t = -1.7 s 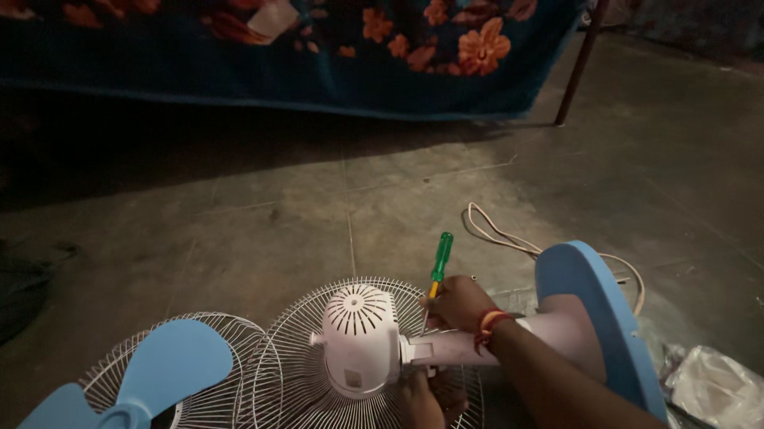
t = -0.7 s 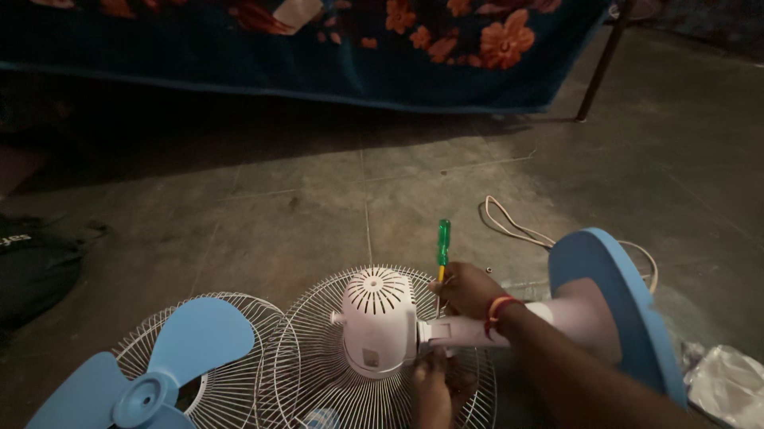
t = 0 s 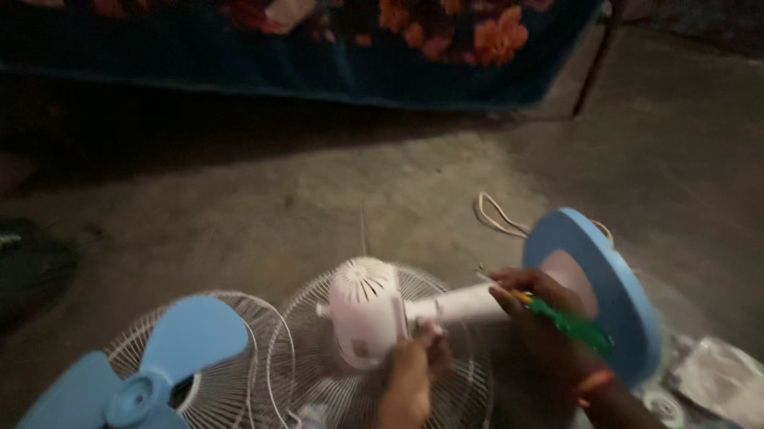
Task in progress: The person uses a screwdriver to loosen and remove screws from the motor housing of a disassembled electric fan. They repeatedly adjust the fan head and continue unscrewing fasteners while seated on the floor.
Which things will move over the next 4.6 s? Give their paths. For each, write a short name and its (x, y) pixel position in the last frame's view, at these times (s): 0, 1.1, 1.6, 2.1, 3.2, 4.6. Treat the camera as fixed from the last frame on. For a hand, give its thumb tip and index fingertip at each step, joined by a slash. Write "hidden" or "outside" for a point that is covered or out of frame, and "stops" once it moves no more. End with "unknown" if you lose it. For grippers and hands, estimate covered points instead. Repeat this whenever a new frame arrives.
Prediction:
green-handled screwdriver: (547, 312) (579, 332) (543, 311) (478, 347) (478, 295) (464, 293)
white table fan with blue base: (460, 305) (465, 301) (459, 309) (459, 316) (460, 321) (455, 322)
left hand: (429, 330)/(435, 332) (422, 311)/(430, 317) (434, 328)/(440, 339) (432, 339)/(439, 353) (443, 345)/(441, 354) (440, 330)/(441, 336)
right hand: (492, 291)/(496, 281) (531, 317)/(526, 318) (524, 326)/(516, 327) (487, 368)/(472, 348) (476, 342)/(473, 335) (457, 332)/(464, 333)

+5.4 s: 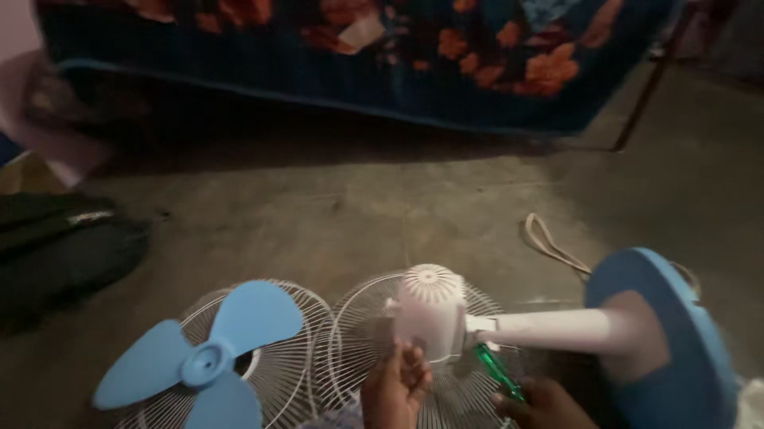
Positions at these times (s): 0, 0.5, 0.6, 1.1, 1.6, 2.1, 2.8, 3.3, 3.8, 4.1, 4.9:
green-handled screwdriver: (506, 381) (268, 330) (251, 339) (197, 333) (240, 299) (480, 314) (516, 312) (499, 307) (502, 310) (501, 313) (500, 317)
left hand: (396, 346)/(409, 350) (225, 345)/(236, 348) (226, 346)/(230, 358) (267, 355)/(270, 363) (261, 347)/(264, 350) (422, 338)/(428, 351) (481, 343)/(493, 361) (491, 353)/(485, 347) (497, 352)/(482, 362) (479, 351)/(490, 347) (479, 343)/(490, 349)
right hand: (496, 400)/(504, 412) (259, 350)/(275, 353) (248, 354)/(259, 355) (203, 343)/(207, 342) (232, 314)/(247, 320) (468, 327)/(478, 338) (527, 311)/(524, 299) (498, 315)/(506, 311) (501, 317)/(508, 313) (501, 318)/(510, 314) (501, 324)/(508, 316)

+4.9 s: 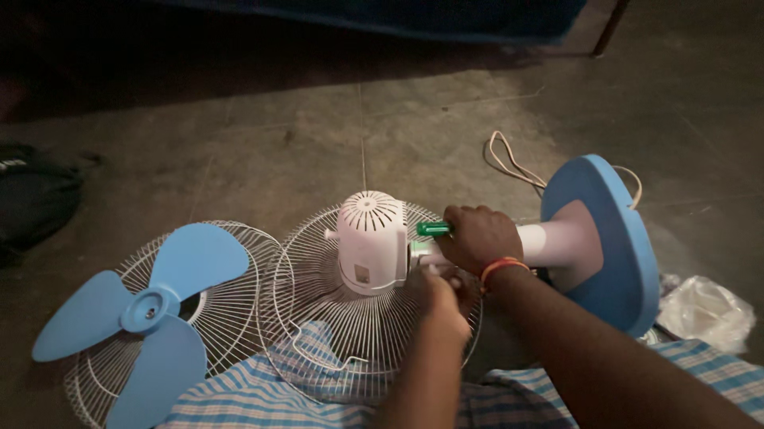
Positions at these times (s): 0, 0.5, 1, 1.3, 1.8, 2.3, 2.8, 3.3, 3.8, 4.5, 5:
left hand: (426, 258)/(437, 263) (425, 264)/(437, 275) (428, 259)/(437, 264) (434, 269)/(424, 269) (440, 264)/(423, 265) (439, 265)/(420, 271) (430, 267)/(425, 269) (431, 269)/(421, 273) (421, 271)/(432, 274) (422, 275)/(442, 280) (425, 267)/(443, 279)

